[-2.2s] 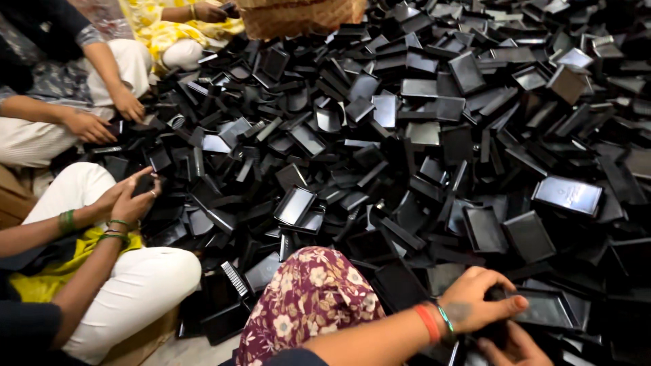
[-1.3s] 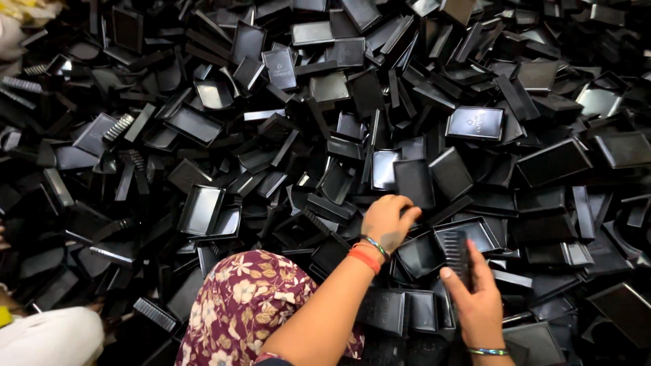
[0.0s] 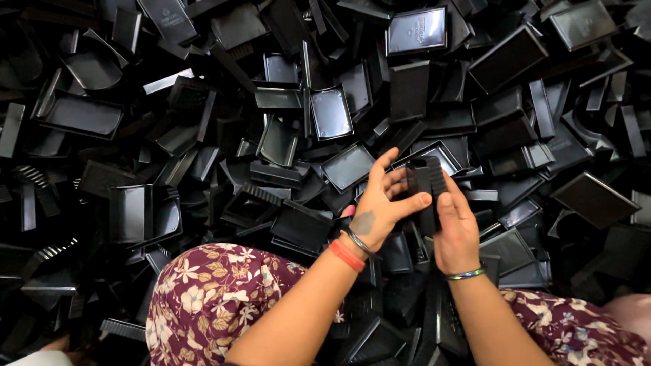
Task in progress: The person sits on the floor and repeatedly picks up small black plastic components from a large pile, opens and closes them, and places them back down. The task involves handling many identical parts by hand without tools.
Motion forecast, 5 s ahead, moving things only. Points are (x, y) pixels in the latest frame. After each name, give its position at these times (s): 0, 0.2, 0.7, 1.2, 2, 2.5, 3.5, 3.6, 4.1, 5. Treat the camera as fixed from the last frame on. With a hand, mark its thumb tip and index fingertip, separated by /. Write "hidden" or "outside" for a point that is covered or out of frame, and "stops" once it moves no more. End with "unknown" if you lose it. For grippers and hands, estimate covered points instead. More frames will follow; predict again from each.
black ribbed plastic case half: (434, 183) (421, 179) (409, 202) (396, 294) hidden hidden hidden hidden hidden hidden
black plastic case lid: (420, 191) (409, 181) (403, 207) (391, 299) hidden hidden hidden hidden hidden hidden
black ribbed plastic case: hidden hidden hidden hidden (406, 222) (409, 205) (424, 189) (431, 222) (420, 199) (421, 203)
left hand: (426, 200)/(395, 150) (421, 192)/(390, 151) (409, 170)/(377, 178) (433, 258)/(424, 244) (383, 230)/(380, 211) (328, 167)/(331, 145) (382, 179)/(380, 164) (354, 157)/(342, 140) (398, 199)/(380, 205) (402, 219)/(398, 165)
right hand: (448, 196)/(439, 173) (429, 202)/(429, 172) (411, 214)/(416, 192) (502, 181)/(483, 174) (384, 233)/(421, 182) (401, 229)/(413, 179) (427, 204)/(442, 177) (450, 217)/(440, 192) (418, 225)/(423, 182) (428, 229)/(419, 197)

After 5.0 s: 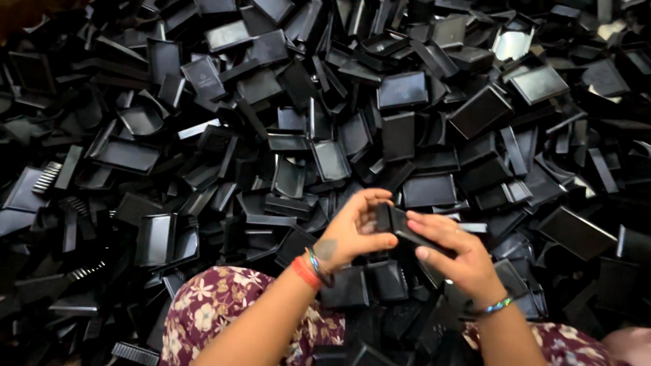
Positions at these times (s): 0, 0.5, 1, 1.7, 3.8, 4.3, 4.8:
black ribbed plastic case: (412, 230) (411, 220) (426, 310) hidden hidden hidden hidden
black embossed plastic case: hidden hidden hidden (431, 229) (350, 196) (413, 230) (408, 243)
left hand: (394, 244)/(390, 196) (395, 218)/(388, 207) (417, 287)/(435, 277) (401, 220)/(399, 215) (355, 193)/(350, 167) (394, 235)/(379, 193) (392, 235)/(389, 211)
right hand: (420, 255)/(411, 225) (422, 243)/(432, 213) (516, 209)/(486, 201) (438, 232)/(468, 212) unknown

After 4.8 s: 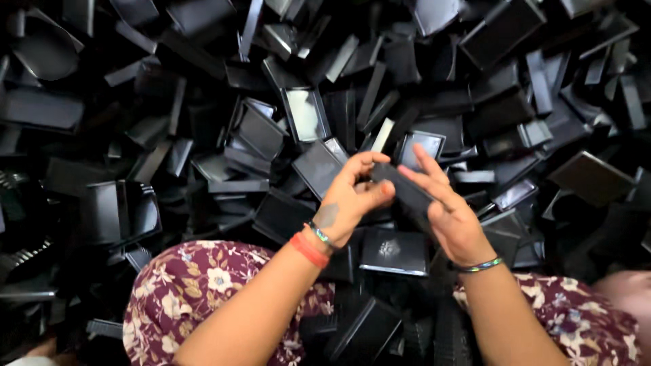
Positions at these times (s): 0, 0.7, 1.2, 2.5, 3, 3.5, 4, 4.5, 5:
black embossed plastic case: (405, 193) (406, 175) (426, 304) hidden hidden hidden hidden hidden hidden
black ribbed plastic case half: hidden hidden hidden (422, 189) (409, 191) (402, 192) (402, 192) (397, 194) (393, 198)
black plastic case lid: hidden hidden hidden (415, 234) (390, 200) (392, 206) stops
left hand: (388, 187)/(384, 158) (367, 145)/(359, 140) (350, 185)/(341, 147) (403, 206)/(423, 182) (376, 174)/(384, 171) (381, 180)/(378, 163) (381, 178)/(378, 159) (389, 182)/(386, 159) (391, 172)/(357, 181)
right hand: (420, 207)/(407, 174) (415, 196)/(417, 166) (421, 218)/(412, 228) (436, 199)/(441, 176) (423, 215)/(411, 181) (416, 215)/(410, 175) (392, 231)/(403, 177) (409, 219)/(405, 180) (398, 222)/(410, 175)

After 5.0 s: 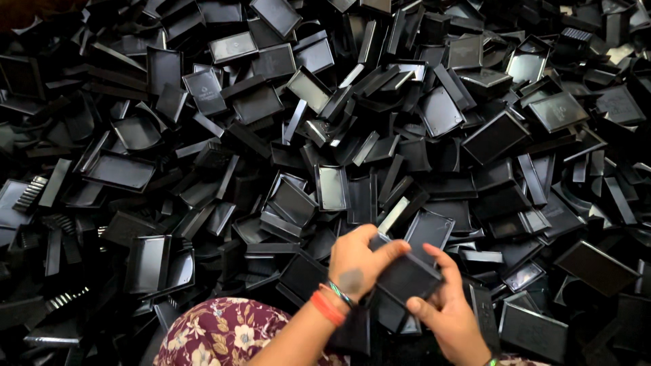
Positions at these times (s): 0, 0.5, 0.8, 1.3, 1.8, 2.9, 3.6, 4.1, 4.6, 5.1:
black ribbed plastic case half: (409, 272) outside outside outside outside hidden hidden hidden hidden hidden
black plastic case lid: (405, 279) outside outside outside outside hidden hidden hidden hidden hidden
black embossed plastic case: hidden (395, 292) (395, 292) (394, 309) outside (397, 347) stops
black plastic case lid: hidden hidden hidden (377, 246) (350, 196) (370, 219) (402, 256) (408, 268) (405, 259) (482, 204)
black ribbed plastic case half: hidden hidden hidden hidden hidden (435, 257) (420, 258) (420, 250) (411, 253) (484, 208)
left hand: (407, 247)/(376, 253) (423, 318)/(419, 317) (387, 255)/(366, 239) (390, 271)/(367, 240) (340, 199)/(324, 181) (341, 195)/(359, 191) (402, 246)/(392, 214) (406, 249)/(384, 216) (399, 233)/(384, 227) (296, 184)/(270, 152)
right hand: (414, 297)/(424, 251) (485, 253)/(468, 243) (445, 261)/(437, 254) (409, 291)/(413, 276) (421, 338)/(405, 329) (441, 262)/(447, 260) (417, 283)/(425, 243) (428, 266)/(421, 241) (413, 285)/(418, 252) (486, 242)/(487, 213)

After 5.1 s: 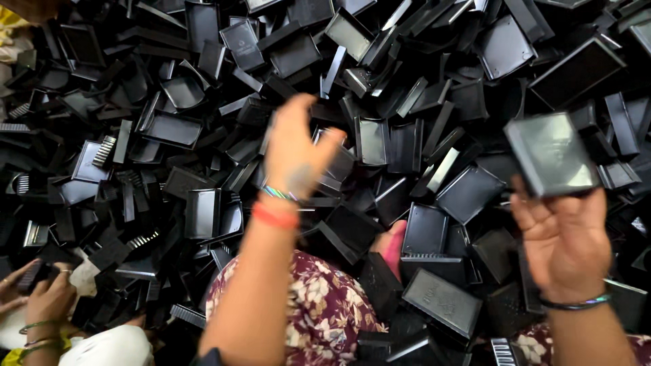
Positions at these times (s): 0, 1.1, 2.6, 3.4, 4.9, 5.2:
black plastic case half: hidden (485, 121) (515, 188) (550, 179) (496, 202) (479, 219)
black plastic case lid: hidden hidden hidden (496, 219) (473, 202) (467, 221)
left hand: (337, 138)/(309, 104) (289, 131)/(257, 98) (412, 160)/(390, 169) (459, 240)/(454, 224) (475, 222)/(466, 168) (469, 232)/(460, 177)
right hand: (553, 197)/(557, 165) (494, 130)/(523, 99) (509, 213)/(533, 172) (550, 201)/(547, 170) (509, 211)/(505, 187) (487, 227)/(480, 196)

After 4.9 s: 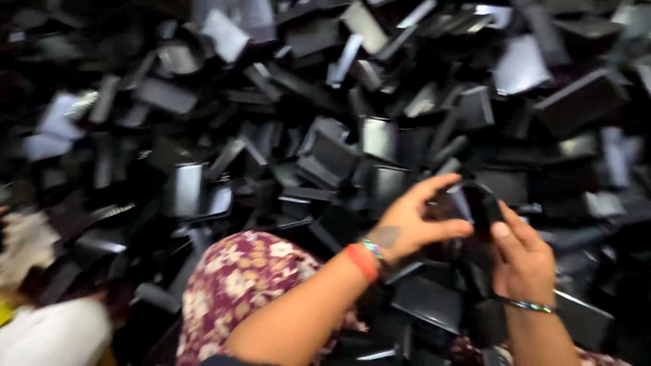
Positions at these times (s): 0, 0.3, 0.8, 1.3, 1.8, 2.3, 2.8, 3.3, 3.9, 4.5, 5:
black plastic case half: (484, 219) (467, 232) (480, 227) (390, 253) (390, 253) (390, 253) (390, 253) hidden hidden hidden hidden
black plastic case lid: (463, 216) (456, 233) (476, 232) (390, 251) (390, 251) (390, 251) (390, 251) hidden hidden hidden hidden
black ribbed plastic case half: hidden hidden hidden hidden hidden hidden (507, 208) (494, 214) (478, 222) (413, 326) (417, 302)
black plastic case lid: hidden hidden hidden hidden hidden hidden (342, 124) (455, 191) (461, 234) (411, 324) (417, 299)
black ribbed plastic case half: hidden hidden hidden hidden hidden (359, 86) (359, 86) (359, 86) (359, 86) (359, 86) (382, 93)
left hand: (465, 235)/(461, 181) (457, 244)/(454, 189) (455, 217)/(443, 208) (286, 122)/(246, 91) (280, 113)/(268, 72) (381, 130)/(391, 85) (356, 148)/(367, 138) (446, 189)/(438, 151) (464, 216)/(444, 177) (453, 214)/(449, 208) (384, 125)/(377, 98)
right hand: (493, 228)/(492, 204) (473, 242)/(470, 211) (502, 239)/(492, 215) (463, 281)/(441, 237) (462, 262)/(445, 233) (452, 241)/(451, 208) (511, 217)/(497, 202) (493, 231)/(503, 194) (484, 232)/(486, 200) (564, 223)/(513, 219) (483, 230)/(477, 211)

